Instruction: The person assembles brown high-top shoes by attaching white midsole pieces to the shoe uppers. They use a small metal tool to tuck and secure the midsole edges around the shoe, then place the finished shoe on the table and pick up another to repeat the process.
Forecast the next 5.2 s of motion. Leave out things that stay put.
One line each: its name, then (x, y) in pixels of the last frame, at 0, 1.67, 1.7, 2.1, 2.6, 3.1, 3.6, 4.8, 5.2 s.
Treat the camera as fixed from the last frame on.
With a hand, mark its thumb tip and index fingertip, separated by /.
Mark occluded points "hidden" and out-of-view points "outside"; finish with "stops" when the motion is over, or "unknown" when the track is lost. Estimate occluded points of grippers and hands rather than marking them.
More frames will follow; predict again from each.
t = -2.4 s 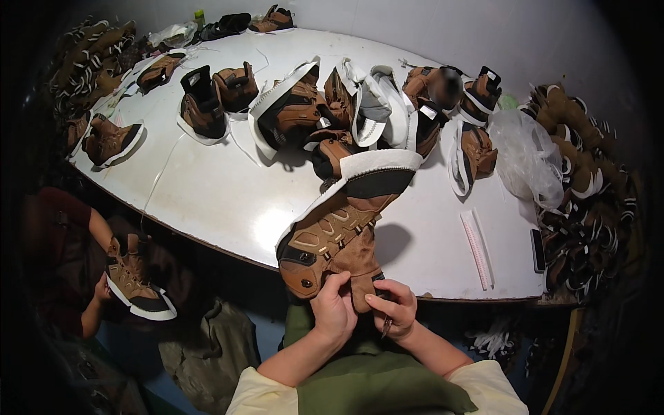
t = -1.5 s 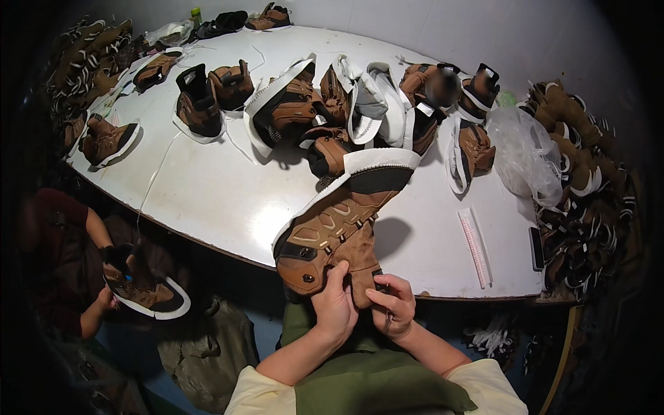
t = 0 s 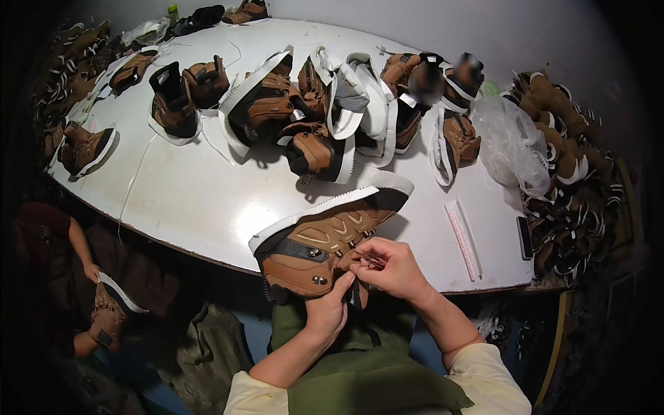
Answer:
brown high-top shoe upper with white edging: (324, 239) (337, 221) (339, 221) (342, 228) (342, 230) (346, 229) (346, 228) (349, 225) (350, 225)
small metal thread snips with red handle: (371, 261) (403, 277) (401, 280) (381, 289) (380, 290) (404, 268) (396, 280) (397, 263) (378, 272)
left hand: (351, 276)/(335, 249) (342, 265)/(331, 240) (343, 265)/(333, 241) (347, 266)/(339, 247) (346, 260)/(339, 243) (352, 262)/(340, 241) (372, 284)/(364, 263) (377, 292)/(367, 261) (377, 294)/(367, 256)
right hand: (353, 267)/(354, 257) (373, 274)/(377, 247) (367, 282)/(373, 250) (349, 299)/(365, 245) (349, 301)/(362, 244) (384, 275)/(380, 251) (385, 281)/(384, 261) (397, 270)/(392, 248) (381, 281)/(383, 257)

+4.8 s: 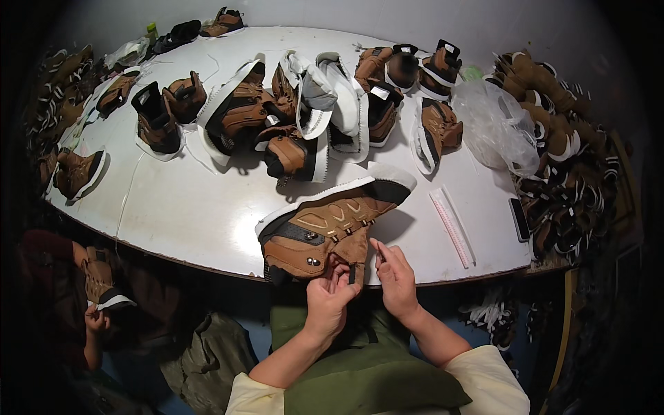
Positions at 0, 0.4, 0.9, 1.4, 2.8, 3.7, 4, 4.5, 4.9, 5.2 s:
brown high-top shoe upper with white edging: (327, 222) (328, 222) (328, 222) (327, 220) (323, 235) stops
small metal thread snips with red handle: (379, 256) (360, 267) (356, 267) (354, 267) (354, 265) (346, 285) (344, 285) stops
left hand: (360, 287)/(348, 256) (360, 288)/(348, 251) (359, 288)/(346, 251) (358, 286)/(348, 257) (326, 301)/(310, 287) (324, 289)/(325, 282) (319, 288)/(322, 284) stops
right hand: (379, 263)/(373, 241) (365, 275)/(364, 251) (361, 273)/(360, 252) (360, 274)/(359, 254) (354, 270)/(345, 250) (349, 292)/(353, 271) (346, 293)/(350, 274) (343, 292)/(347, 275) stops

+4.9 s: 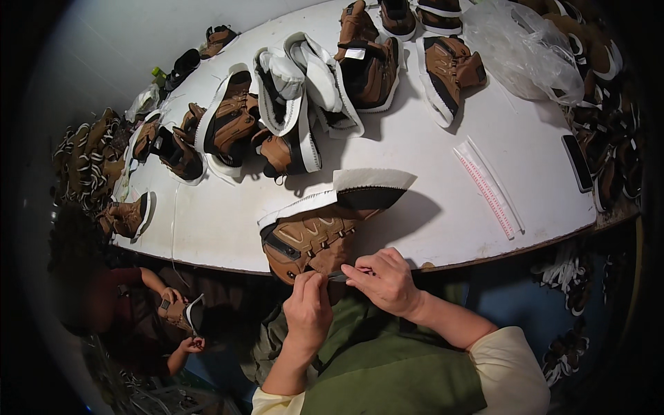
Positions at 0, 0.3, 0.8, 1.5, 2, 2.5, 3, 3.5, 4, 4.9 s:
small metal thread snips with red handle: (345, 276) (344, 277) (344, 276) (343, 273) (342, 275) (334, 275) (333, 278) stops
right hand: (350, 284)/(348, 268) (348, 283)/(344, 270) (349, 282)/(345, 271) (348, 283)/(344, 267) (350, 283)/(346, 269) (339, 283)/(335, 269) (340, 284)/(333, 273) stops

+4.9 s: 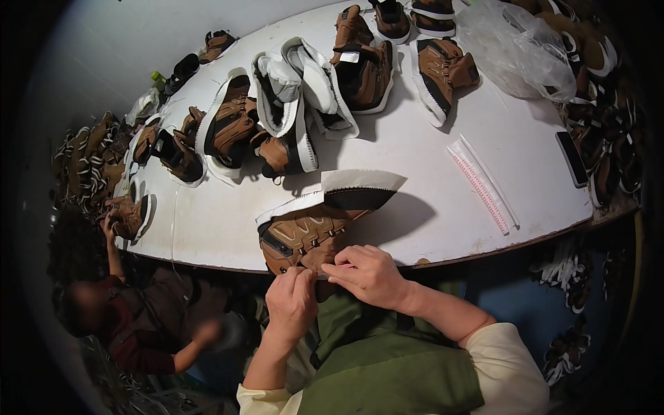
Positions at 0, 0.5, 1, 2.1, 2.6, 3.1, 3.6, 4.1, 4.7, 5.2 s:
brown high-top shoe upper with white edging: (316, 225) (315, 226) (317, 226) (346, 211) (363, 204) (348, 189) (358, 199) (355, 210) (345, 213) (339, 213)
small metal thread snips with red handle: (327, 276) (326, 275) (355, 258) (409, 218) (431, 227) (428, 203) (442, 174) (430, 242) (423, 249) (415, 252)
left hand: (310, 277)/(310, 277) (306, 275)/(307, 275) (306, 326)/(302, 324) (342, 263)/(309, 244) (317, 249)/(302, 237) (340, 225)/(347, 208) (340, 236)/(351, 217) (344, 251)/(354, 230) (334, 227)/(344, 210) (344, 231)/(344, 209)
right hand: (332, 281)/(327, 268) (334, 280)/(328, 268) (360, 262)/(351, 247) (382, 225)/(395, 206) (406, 232)/(420, 217) (408, 193)/(408, 181) (423, 181)/(424, 161) (399, 242)/(406, 225) (393, 249)/(399, 235) (383, 256)/(390, 240)

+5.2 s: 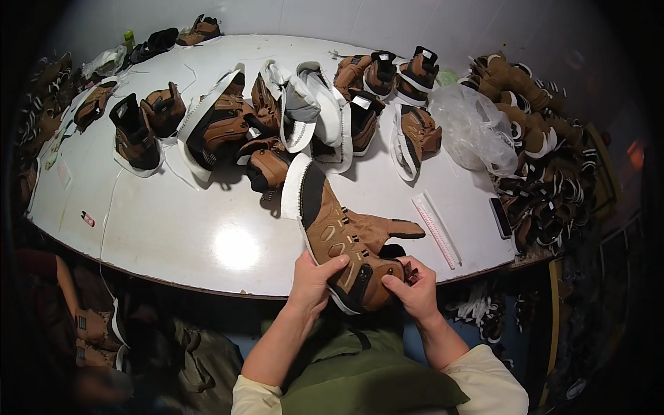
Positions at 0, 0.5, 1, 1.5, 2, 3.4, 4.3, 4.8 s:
brown high-top shoe upper with white edging: (339, 239) (339, 239) (336, 238) (335, 241) (342, 246) (339, 243) (324, 250) (321, 252)
small metal thread snips with red handle: (411, 274) (411, 274) (407, 277) (407, 285) (417, 292) (359, 280) (353, 269) (340, 271)
left hand: (347, 256)/(339, 236) (340, 259)/(337, 239) (300, 240)/(317, 231) (301, 245)/(318, 235) (333, 266)/(333, 250) (340, 274)/(345, 268) (322, 271)/(319, 251) (329, 279)/(323, 262)
right hand: (383, 278)/(385, 266) (382, 278)/(385, 265) (378, 281)/(382, 267) (378, 288)/(384, 275) (391, 296)/(396, 281) (362, 271)/(357, 262) (352, 279)/(357, 249) (346, 283)/(352, 257)

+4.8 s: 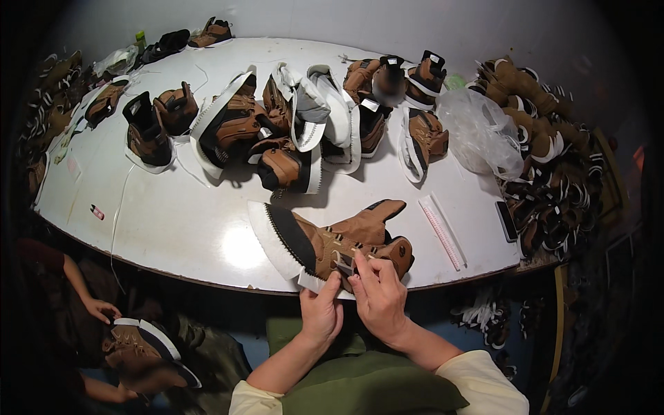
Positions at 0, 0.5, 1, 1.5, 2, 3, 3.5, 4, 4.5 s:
small metal thread snips with red handle: (347, 267) (345, 266) (342, 266) (342, 264) (341, 264) (424, 257) (400, 272) (390, 289) (392, 289)
left hand: (335, 275)/(330, 259) (333, 276)/(327, 259) (333, 276)/(327, 259) (331, 276)/(328, 260) (330, 277)/(327, 261) (322, 280)/(313, 256) (319, 272)/(313, 255) (301, 268)/(300, 258) (297, 269)/(299, 256)
right hand: (351, 279)/(358, 253) (351, 276)/(358, 253) (348, 275)/(354, 253) (346, 273)/(352, 253) (347, 273)/(352, 253) (401, 255)/(413, 256) (377, 273)/(397, 279) (380, 288)/(381, 289) (375, 284)/(388, 294)

